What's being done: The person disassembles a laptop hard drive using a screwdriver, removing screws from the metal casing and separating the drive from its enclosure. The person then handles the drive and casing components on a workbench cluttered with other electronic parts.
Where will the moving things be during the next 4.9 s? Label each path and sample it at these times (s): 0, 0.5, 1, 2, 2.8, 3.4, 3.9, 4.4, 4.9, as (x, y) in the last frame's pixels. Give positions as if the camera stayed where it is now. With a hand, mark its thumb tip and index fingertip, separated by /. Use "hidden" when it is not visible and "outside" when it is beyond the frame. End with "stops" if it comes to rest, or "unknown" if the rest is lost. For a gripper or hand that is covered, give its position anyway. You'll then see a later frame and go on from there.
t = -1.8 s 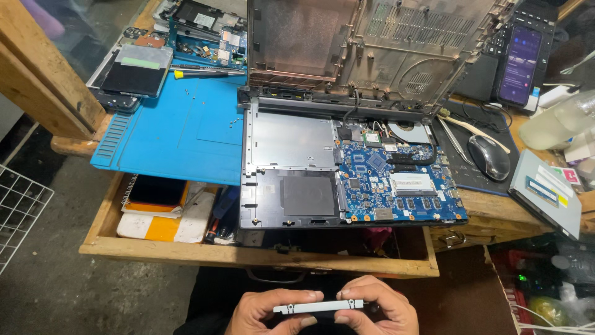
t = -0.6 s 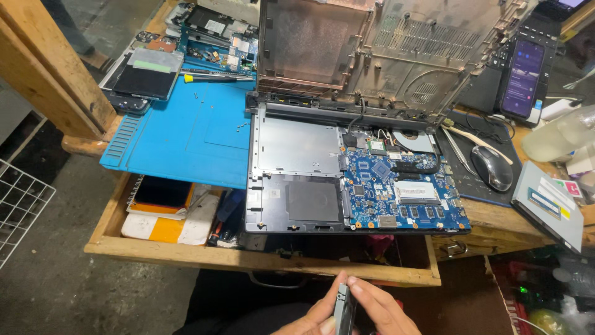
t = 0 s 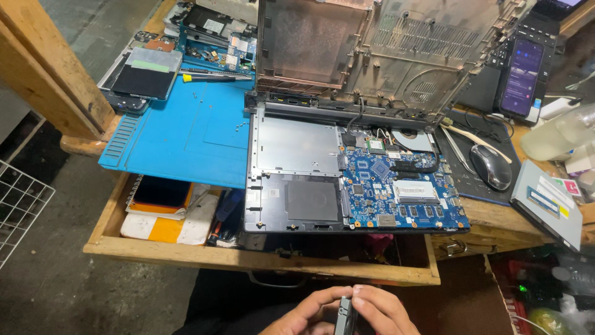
laptop hard drive in metal caddy: (345, 316) (350, 319) (345, 315) (345, 312) (342, 316) (325, 319) (328, 319) (324, 319) (338, 314)
left hand: (330, 330)/(346, 289) (334, 331)/(347, 289) outside/(343, 282) (341, 333)/(344, 281) (337, 329)/(334, 286) (324, 334)/(327, 308) (319, 330)/(325, 304) (318, 330)/(325, 307) (322, 333)/(323, 300)
right hand: (355, 323)/(355, 297) (357, 324)/(358, 295) (354, 328)/(354, 290) (355, 327)/(352, 289) (358, 316)/(356, 284) (348, 318)/(346, 305) (346, 321)/(345, 307) (344, 323)/(345, 309) (362, 322)/(366, 305)

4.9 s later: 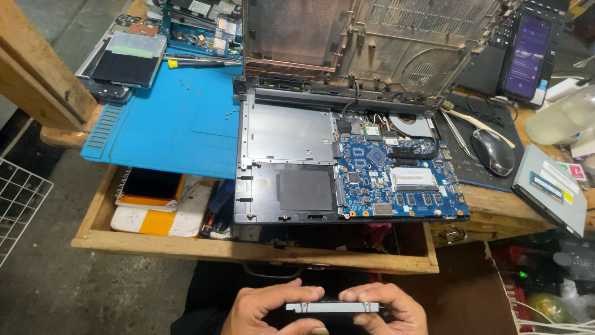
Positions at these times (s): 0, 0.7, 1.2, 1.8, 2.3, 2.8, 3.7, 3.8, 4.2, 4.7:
laptop hard drive in metal caddy: (332, 307) (338, 309) (338, 312) (342, 307) (316, 301) (329, 317) (334, 311) (334, 311) (334, 310) (205, 272)
left hand: (316, 327)/(316, 293) (313, 321)/(319, 295) (313, 324)/(321, 299) (320, 325)/(315, 272) (317, 320)/(329, 274) (324, 325)/(342, 294) (326, 325)/(335, 282) (326, 326)/(335, 282) (328, 329)/(337, 282) (208, 259)/(229, 209)
right hand: (358, 313)/(361, 296) (365, 315)/(369, 299) (364, 321)/(371, 302) (372, 324)/(375, 306) (352, 316)/(352, 293) (350, 323)/(343, 305) (349, 331)/(346, 317) (348, 329)/(345, 315) (343, 330)/(343, 316) (342, 305)/(342, 297)

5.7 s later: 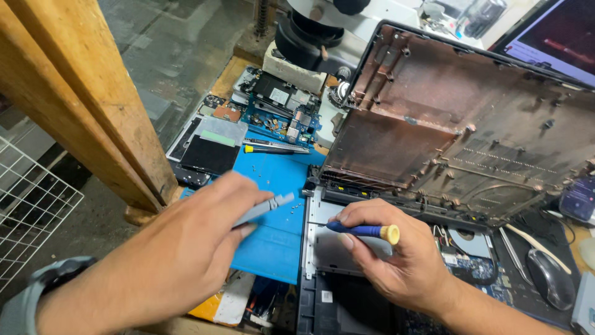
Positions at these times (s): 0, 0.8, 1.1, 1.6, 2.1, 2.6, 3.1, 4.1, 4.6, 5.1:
laptop hard drive in metal caddy: (256, 211) (260, 216) (269, 218) (274, 222) (279, 228) stops
blue screwdriver with yellow cap: (363, 231) (331, 193) (350, 192) (370, 216) (366, 215) (361, 219) (365, 230) (364, 230) (365, 236) (364, 239)
left hand: (240, 233)/(261, 208) (237, 232)/(255, 204) (240, 236)/(255, 210) (257, 240)/(263, 218) (252, 244)/(266, 222) (254, 245)/(273, 213) (253, 246)/(272, 214) (257, 247)/(272, 212) stops
right hand: (345, 238)/(346, 222) (321, 202)/(320, 185) (340, 204)/(342, 183) (359, 222)/(414, 183) (358, 222)/(409, 182) (353, 228)/(398, 186) (401, 206)/(341, 222) (366, 231)/(359, 210) (405, 211)/(346, 224) (407, 218)/(350, 226)

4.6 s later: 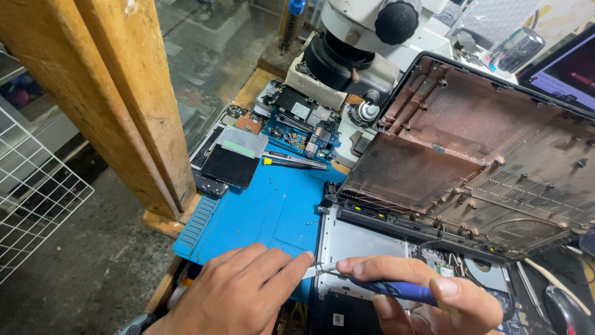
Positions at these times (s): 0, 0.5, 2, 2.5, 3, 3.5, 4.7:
laptop hard drive in metal caddy: (310, 273) (310, 272) (313, 262) (320, 263) (292, 271) (316, 281) (322, 280)
blue screwdriver with yellow cap: (392, 288) (393, 294) (401, 266) (402, 269) (412, 271) (404, 289) (385, 295)
left hand: (280, 291)/(302, 253) (279, 291)/(302, 251) (303, 303)/(323, 260) (300, 307)/(323, 264) (296, 295)/(312, 260) (292, 307)/(306, 269) (295, 307)/(307, 268)
right hand: (439, 271)/(372, 271) (442, 280)/(378, 277) (390, 266)/(456, 243) (387, 270)/(455, 245) (400, 275)/(469, 248) (388, 290)/(450, 264) (376, 301)/(420, 283)

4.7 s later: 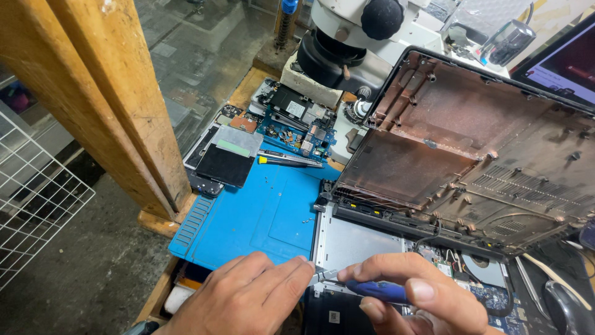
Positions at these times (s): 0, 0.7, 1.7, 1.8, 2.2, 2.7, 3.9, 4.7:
laptop hard drive in metal caddy: (316, 277) (319, 276) (314, 273) (317, 270) (313, 272) (313, 270) (304, 266) (280, 257)
blue screwdriver with yellow cap: (377, 290) (360, 282) (356, 273) (356, 272) (349, 275) (353, 269) (367, 249) (398, 231)
left hand: (290, 305)/(302, 265) (287, 303)/(302, 262) (284, 301)/(301, 261) (286, 304)/(303, 262) (282, 301)/(299, 260) (281, 299)/(301, 259) (273, 288)/(300, 253) (278, 264)/(285, 235)
right hand: (369, 297)/(410, 277) (362, 306)/(385, 266) (354, 300)/(375, 257) (348, 292)/(371, 248) (366, 305)/(375, 257) (359, 293)/(373, 246) (350, 259)/(380, 217) (380, 243)/(427, 191)

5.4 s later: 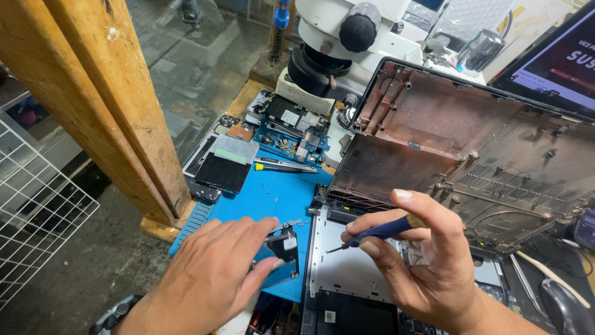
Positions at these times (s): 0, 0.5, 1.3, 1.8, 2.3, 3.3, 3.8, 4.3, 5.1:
laptop hard drive in metal caddy: (274, 253) (268, 253) (263, 254) (265, 254) (274, 250) (303, 273) (303, 271) (305, 269) (305, 267)
blue screwdriver with yellow cap: (382, 231) (389, 237) (386, 237) (384, 240) (392, 250) (368, 260) (364, 254) (362, 253) (366, 250)
left hand: (273, 263)/(272, 222) (272, 251)/(265, 220) (280, 277)/(261, 231) (284, 279)/(267, 225) (285, 276)/(273, 220) (286, 289)/(291, 262) (288, 290)/(293, 261) (288, 290)/(294, 260) (284, 290)/(300, 245)
right hand: (368, 244)/(401, 195) (374, 250)/(408, 202) (373, 251)/(403, 202) (370, 249)/(400, 202) (381, 259)/(417, 211) (352, 272)/(389, 226) (349, 270)/(381, 221) (346, 270)/(382, 220) (351, 265)/(389, 217)

